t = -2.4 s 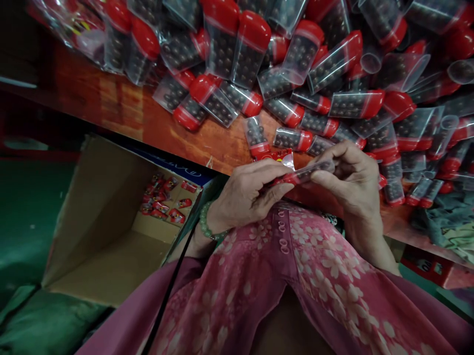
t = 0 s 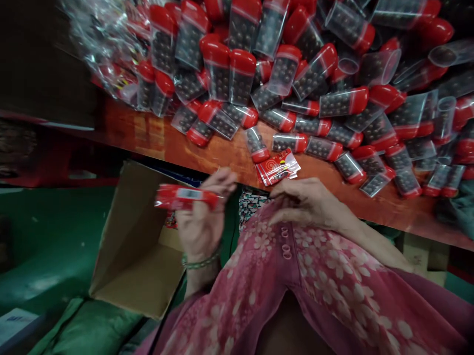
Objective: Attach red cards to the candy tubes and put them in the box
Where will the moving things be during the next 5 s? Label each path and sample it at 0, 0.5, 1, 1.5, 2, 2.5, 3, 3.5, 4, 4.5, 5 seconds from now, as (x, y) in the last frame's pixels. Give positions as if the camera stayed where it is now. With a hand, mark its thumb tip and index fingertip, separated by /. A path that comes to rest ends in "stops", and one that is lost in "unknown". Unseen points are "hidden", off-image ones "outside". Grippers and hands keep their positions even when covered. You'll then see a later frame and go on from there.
clear candy tube with red cap: (256, 145) (256, 145) (256, 145) (256, 137) (331, 130) (322, 157) (313, 168) (298, 167) (293, 166) (286, 175) (286, 174)
red printed card sleeve: (276, 167) (276, 167) (276, 162) (278, 162) (281, 163) (280, 171) (279, 172) (274, 174) (273, 175) (269, 182) (266, 182)
left hand: (206, 199)/(224, 191) (221, 200)/(219, 184) (281, 178)/(285, 173) (274, 172)/(281, 171) (281, 166)/(282, 171) (286, 172)/(279, 170) (279, 175)/(277, 175) (274, 174)/(271, 175) (272, 176)/(270, 177) (276, 185)/(275, 184) (282, 191)/(282, 179)
right hand: (267, 225)/(272, 207) (298, 176)/(287, 172) (286, 168)/(280, 167) (250, 139)/(242, 114) (334, 130)/(350, 107) (326, 163)/(327, 150) (317, 175)/(311, 161) (304, 177)/(290, 169) (296, 173)/(285, 170) (288, 183)/(279, 182) (288, 174)/(276, 176)

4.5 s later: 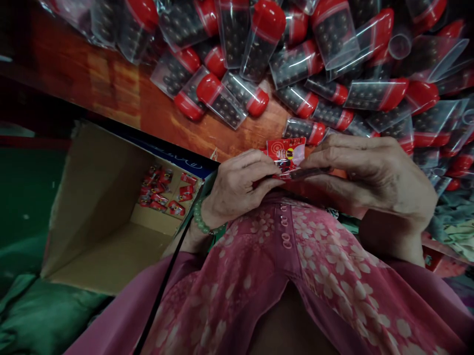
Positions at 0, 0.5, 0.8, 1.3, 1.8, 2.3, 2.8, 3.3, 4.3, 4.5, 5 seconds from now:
clear candy tube with red cap: (307, 173) (306, 170) (307, 165) (304, 148) (300, 142) (294, 136) (283, 126) (285, 122) (285, 125) (285, 133) (279, 118)
red printed card sleeve: (280, 176) (276, 175) (278, 170) (264, 136) (261, 121) (275, 114) (263, 106) (278, 101) (264, 95) (269, 101) (261, 74)
left hand: (286, 180)/(284, 177) (293, 188)/(292, 173) (299, 185)/(294, 163) (280, 152)/(275, 152) (284, 132)/(282, 143) (294, 129)/(289, 136) (291, 110)/(302, 117) (300, 116)/(305, 113) (304, 112)/(307, 118) (299, 122)/(312, 123) (258, 101)/(285, 107)
right hand: (309, 183)/(296, 179) (307, 171)/(294, 171) (307, 169)/(309, 160) (310, 148)/(311, 142) (302, 147)/(314, 143) (285, 157)/(287, 147) (277, 154)/(280, 145) (273, 158)/(281, 144) (284, 160)/(285, 143) (286, 163)/(281, 147) (283, 145)/(282, 131)

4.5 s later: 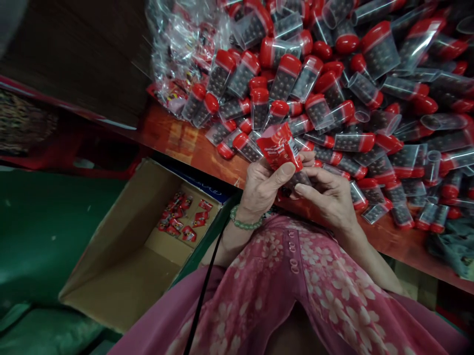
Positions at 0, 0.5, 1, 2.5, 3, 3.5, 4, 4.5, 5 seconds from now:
clear candy tube with red cap: (290, 168) (285, 159) (286, 155) (280, 144) (280, 143) (274, 150) (273, 151) (268, 154) (261, 148)
red printed card sleeve: (279, 149) (274, 135) (276, 133) (273, 129) (275, 131) (260, 137) (256, 142) (257, 145) (252, 136)
left hand: (296, 162)/(306, 161) (274, 153)/(289, 152) (273, 155)/(285, 154) (286, 146)/(291, 146) (278, 148)/(295, 148) (279, 141)/(289, 145) (276, 148)/(277, 124) (276, 153)/(280, 133) (271, 138)/(283, 144)
right hand: (291, 187)/(288, 176) (288, 175)/(288, 166) (287, 173)/(288, 163) (279, 167)/(280, 164) (280, 165)/(278, 160) (279, 169)/(275, 161) (277, 171)/(277, 162) (272, 175)/(271, 182) (268, 168)/(268, 169)

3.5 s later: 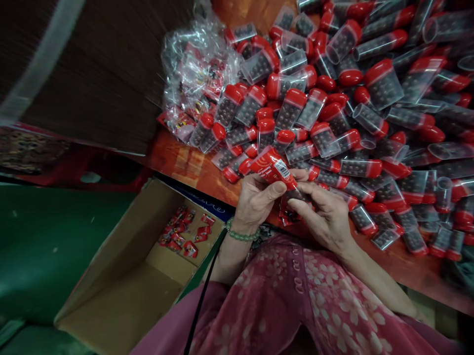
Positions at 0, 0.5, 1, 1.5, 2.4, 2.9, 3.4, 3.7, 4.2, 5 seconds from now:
clear candy tube with red cap: (283, 181) (283, 184) (277, 187) (270, 179) (277, 176) (286, 185) (285, 177) (286, 173) (283, 171) (286, 162)
red printed card sleeve: (270, 169) (266, 175) (266, 177) (261, 167) (272, 164) (274, 164) (279, 161) (280, 161) (279, 153) (284, 155)
left hand: (290, 179)/(299, 178) (287, 186)/(286, 158) (287, 190)/(289, 166) (282, 176)/(292, 175) (280, 184)/(293, 177) (282, 174)/(287, 169) (291, 175)/(282, 167) (291, 170)/(281, 167) (282, 160)/(282, 164) (282, 162)/(283, 162)
right hand: (287, 199)/(284, 190) (286, 202)/(286, 194) (281, 208)/(279, 212) (276, 197)/(276, 198) (285, 197)/(278, 198) (294, 195)/(281, 206) (298, 181)/(293, 182) (302, 176)/(298, 186) (291, 183)/(290, 177) (298, 176)/(295, 187)

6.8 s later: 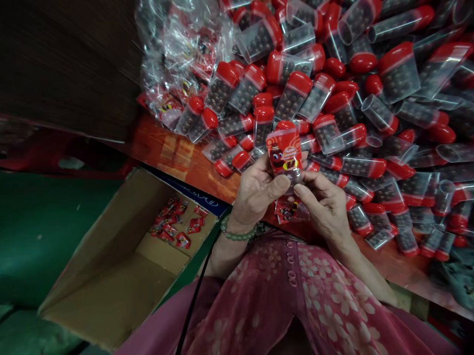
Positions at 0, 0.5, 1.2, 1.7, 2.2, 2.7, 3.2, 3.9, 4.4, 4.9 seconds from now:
clear candy tube with red cap: (287, 161) (286, 169) (300, 193) hidden hidden hidden hidden hidden hidden hidden
red printed card sleeve: (284, 152) (281, 162) (298, 188) hidden hidden hidden hidden hidden hidden hidden
clear candy tube with red cap: hidden hidden hidden (313, 190) (313, 190) (310, 183) (338, 184) (363, 216) (348, 214) (338, 212)
red printed card sleeve: hidden hidden hidden (289, 205) (292, 199) (294, 203) (296, 206) (299, 207) (298, 210) (298, 212)
left hand: (292, 176)/(299, 156) (289, 164)/(302, 159) (307, 202)/(327, 193) unknown
right hand: (293, 186)/(289, 179) (294, 190)/(297, 173) (302, 214)/(307, 201) (298, 220)/(298, 203) (302, 216)/(297, 214) (309, 188)/(304, 184) (327, 188)/(324, 181) (360, 222)/(365, 207) (344, 219)/(353, 207) (336, 218)/(342, 206)

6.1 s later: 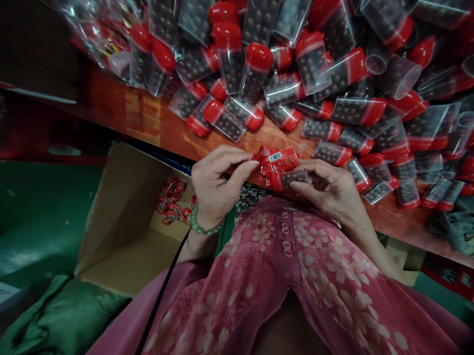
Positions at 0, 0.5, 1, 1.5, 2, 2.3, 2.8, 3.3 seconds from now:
clear candy tube with red cap: (290, 180) (290, 191) (345, 174) (325, 187) (308, 191) (301, 190) (304, 185) (297, 189)
red printed card sleeve: (273, 160) (282, 166) (281, 173) (280, 182) (276, 190) stops
left hand: (256, 161)/(254, 163) (279, 167)/(283, 171) (280, 172)/(279, 174) (293, 191)/(281, 186) (291, 198)/(286, 189) (292, 198)/(292, 187) (294, 202)/(289, 182) (294, 193)/(294, 189)
right hand: (291, 184)/(288, 175) (290, 197)/(285, 190) (344, 182)/(358, 162) (326, 193)/(327, 181) (311, 194)/(303, 186) (304, 191)/(297, 185) (309, 188)/(303, 176) (305, 191)/(298, 183)

